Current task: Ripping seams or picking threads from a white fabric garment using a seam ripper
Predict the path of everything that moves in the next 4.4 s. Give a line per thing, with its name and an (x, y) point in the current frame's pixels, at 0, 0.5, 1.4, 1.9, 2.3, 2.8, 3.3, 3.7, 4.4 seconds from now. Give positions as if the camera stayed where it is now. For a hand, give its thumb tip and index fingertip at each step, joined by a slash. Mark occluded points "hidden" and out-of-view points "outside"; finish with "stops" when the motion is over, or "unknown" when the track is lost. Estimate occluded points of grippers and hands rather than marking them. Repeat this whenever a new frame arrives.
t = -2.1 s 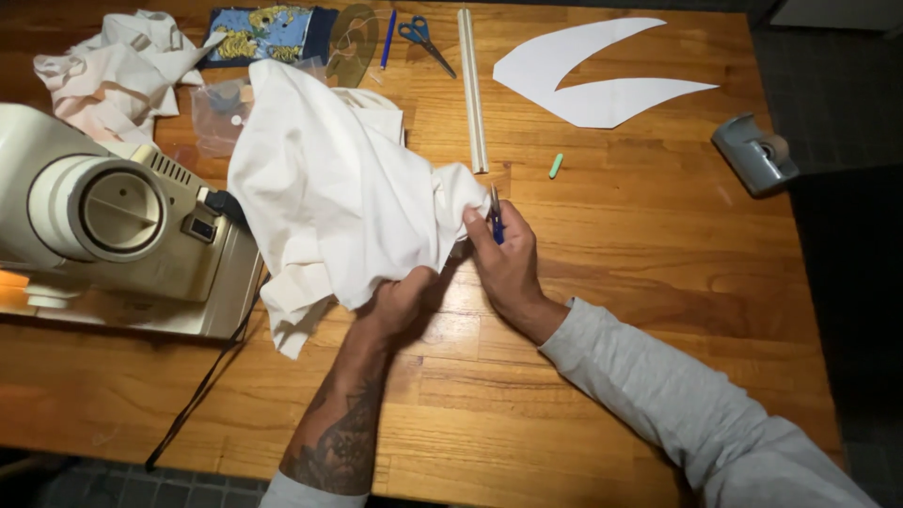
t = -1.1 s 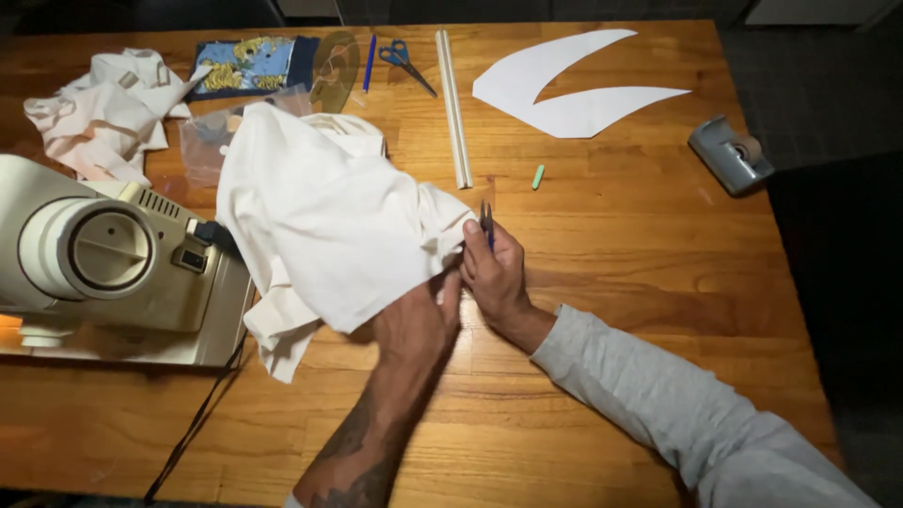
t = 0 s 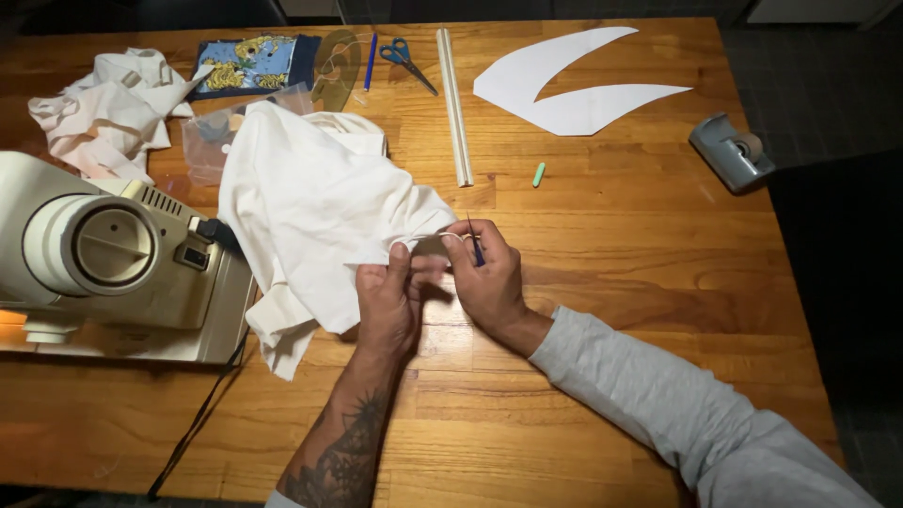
blue-handled thread snips: (476, 246) (427, 248) (426, 250) (426, 250) (427, 249) (449, 246) (470, 244) stops
left hand: (403, 243)/(422, 256) (399, 235)/(418, 225) (400, 237)/(427, 227) (401, 236)/(428, 226) (399, 238)/(428, 240) (396, 244)/(418, 258) (399, 246)/(415, 265) (395, 242)/(400, 249) (419, 238)/(407, 274)
right hand: (449, 237)/(449, 234) (434, 250)/(423, 281) (431, 250)/(427, 283) (431, 248)/(428, 280) (432, 249)/(429, 282) (431, 246)/(433, 258) (442, 237)/(437, 240) stops

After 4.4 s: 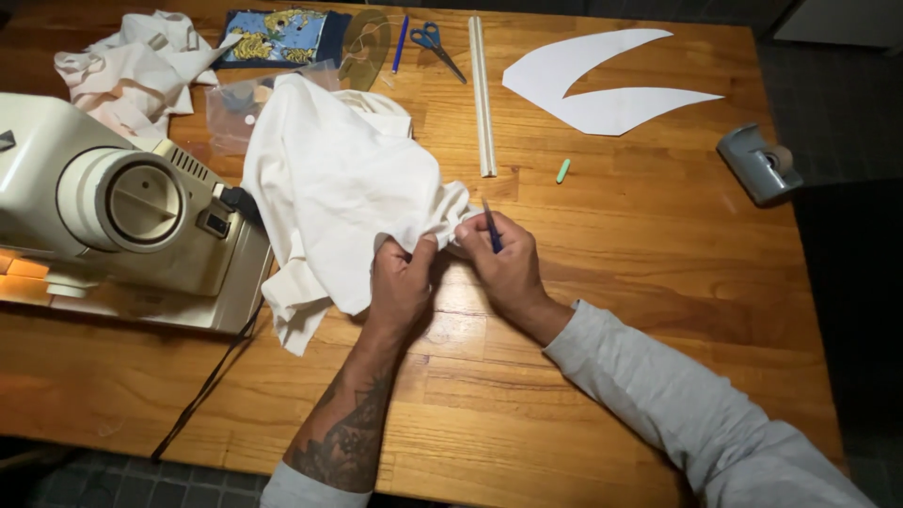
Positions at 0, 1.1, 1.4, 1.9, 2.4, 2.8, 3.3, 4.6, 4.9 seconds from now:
blue-handled thread snips: (492, 229) (490, 229) (475, 230) (448, 231) (450, 232) (450, 232) (458, 231) (492, 226) (483, 228)
left hand: (443, 225)/(427, 261) (435, 228)/(440, 228) (429, 226)/(431, 213) (428, 220)/(430, 206) (433, 223)/(434, 209) (431, 224)/(434, 209) (425, 220)/(428, 205) (425, 225)/(427, 221) (437, 224)/(433, 212)
right hand: (459, 229)/(461, 231) (463, 223)/(461, 230) (483, 228)/(458, 247) (453, 237)/(444, 264) (456, 234)/(446, 264) (457, 233)/(448, 264) (456, 237)/(449, 262) (463, 219)/(467, 220) (451, 228)/(459, 229)

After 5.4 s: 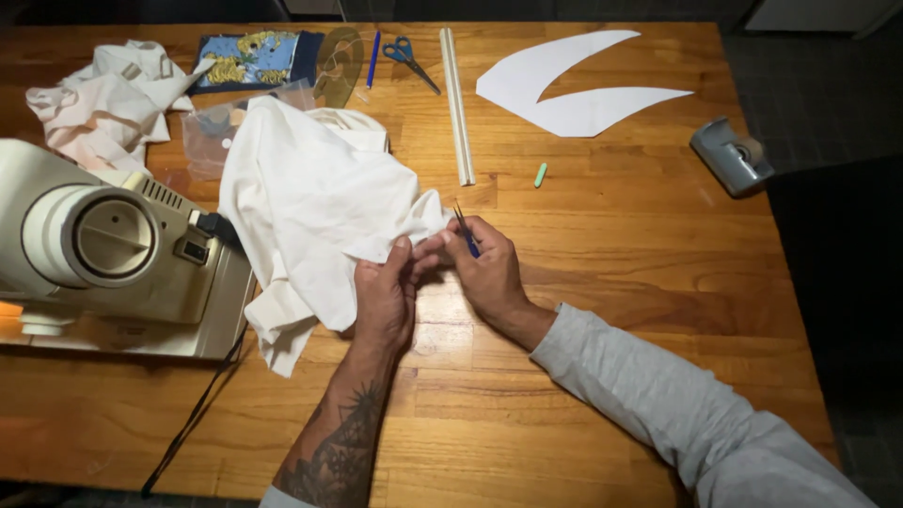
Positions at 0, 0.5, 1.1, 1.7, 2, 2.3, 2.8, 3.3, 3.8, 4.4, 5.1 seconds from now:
blue-handled thread snips: (467, 234) (428, 250) (430, 244) (431, 243) (431, 242) (430, 242) (431, 242) (431, 243) (431, 242) (459, 238) (469, 234)
left hand: (410, 239)/(410, 230) (404, 237)/(410, 226) (404, 237)/(414, 227) (402, 237)/(418, 240) (403, 239)/(418, 243) (402, 237)/(417, 244) (402, 238)/(419, 245) (403, 238)/(419, 245) (401, 237)/(417, 246) (385, 229)/(393, 234) (362, 229)/(361, 236)
right hand: (444, 233)/(443, 236) (431, 255)/(425, 287) (438, 241)/(429, 276) (438, 241)/(433, 275) (438, 241)/(434, 275) (438, 244)/(432, 277) (438, 244)/(433, 277) (439, 245)/(435, 278) (438, 247)/(436, 280) (432, 241)/(438, 235) (449, 232)/(452, 236)

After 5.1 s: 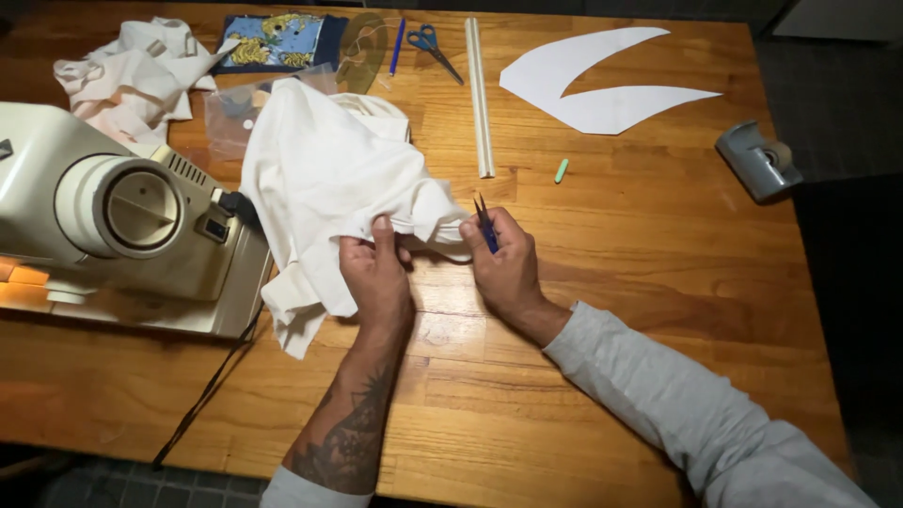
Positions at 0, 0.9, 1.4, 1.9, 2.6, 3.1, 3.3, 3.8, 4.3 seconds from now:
blue-handled thread snips: (487, 227) (494, 225) (483, 233) (479, 230) (478, 228) (461, 239) (448, 232) (442, 236) (442, 236)
left hand: (381, 216)/(379, 224) (423, 226)/(426, 230) (439, 225)/(435, 228) (421, 227)/(421, 221) (422, 224)/(423, 219) (412, 221)/(411, 231) (411, 221)/(409, 232) (415, 224)/(415, 237) (417, 228)/(415, 243)
right hand: (467, 224)/(470, 228) (475, 217)/(470, 238) (464, 223)/(462, 240) (464, 225)/(460, 232) (459, 224)/(459, 228) (446, 238)/(451, 251) (446, 235)/(441, 263) stops

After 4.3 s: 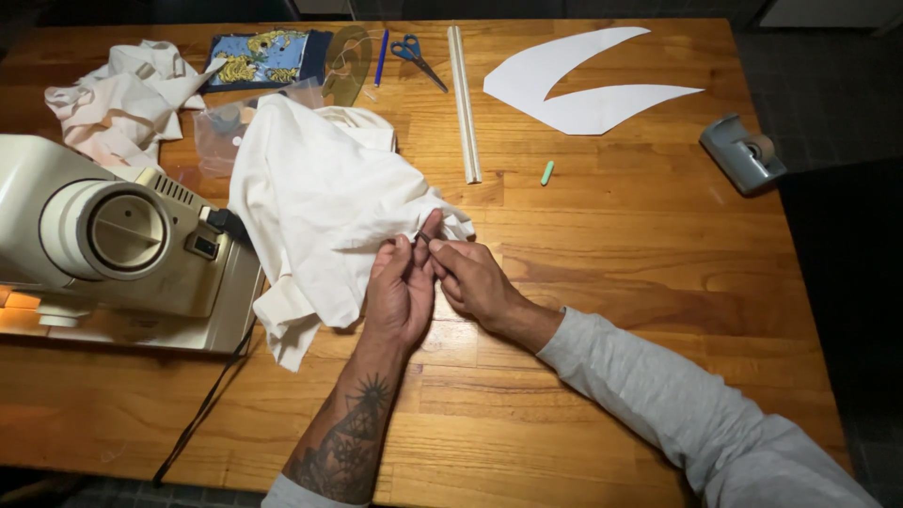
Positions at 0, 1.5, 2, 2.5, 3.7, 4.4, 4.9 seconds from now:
blue-handled thread snips: (430, 243) (430, 245) (437, 247) (465, 236) (429, 252) (433, 242) (438, 239)
left hand: (405, 236)/(404, 250) (404, 235)/(403, 255) (399, 233)/(404, 249) (434, 238)/(440, 245) (400, 223)/(406, 221) (407, 230)/(403, 223) (417, 234)/(408, 221)
right hand: (437, 244)/(437, 272) (435, 245)/(438, 274) (438, 245)/(437, 272) (443, 237)/(446, 228) (430, 252)/(433, 286) (437, 244)/(435, 278) (440, 240)/(439, 270)

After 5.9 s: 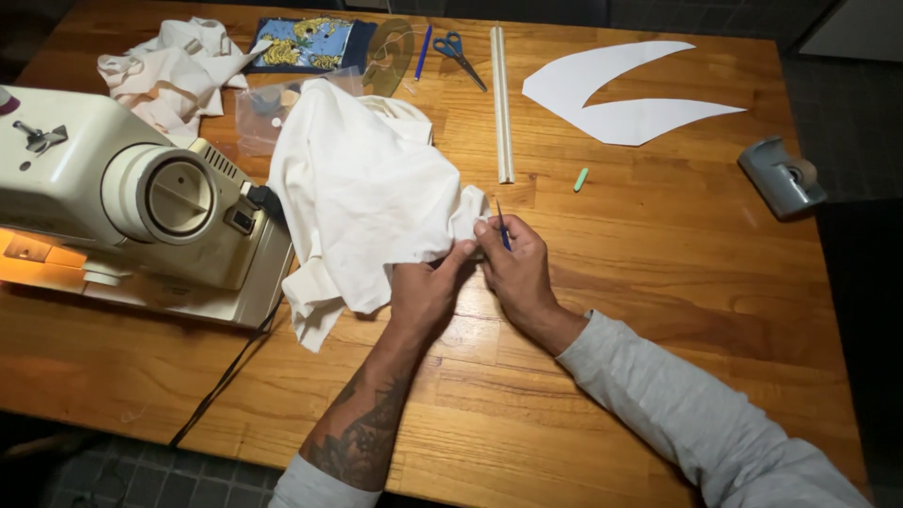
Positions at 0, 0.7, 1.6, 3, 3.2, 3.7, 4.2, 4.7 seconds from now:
blue-handled thread snips: (504, 230) (510, 221) (471, 240) (515, 226) (515, 225) (471, 240) stops
left hand: (477, 236)/(457, 231) (448, 227)/(457, 226) (438, 226)/(442, 226) (449, 226)/(453, 228) (448, 231)/(458, 237) (442, 231)/(445, 210) stops
right hand: (479, 223)/(480, 227) (494, 214)/(490, 222) (478, 232)/(463, 262) (489, 219)/(487, 229) (491, 220)/(488, 229) (476, 244)/(464, 273) (472, 236)/(464, 266) (472, 238)/(465, 267)

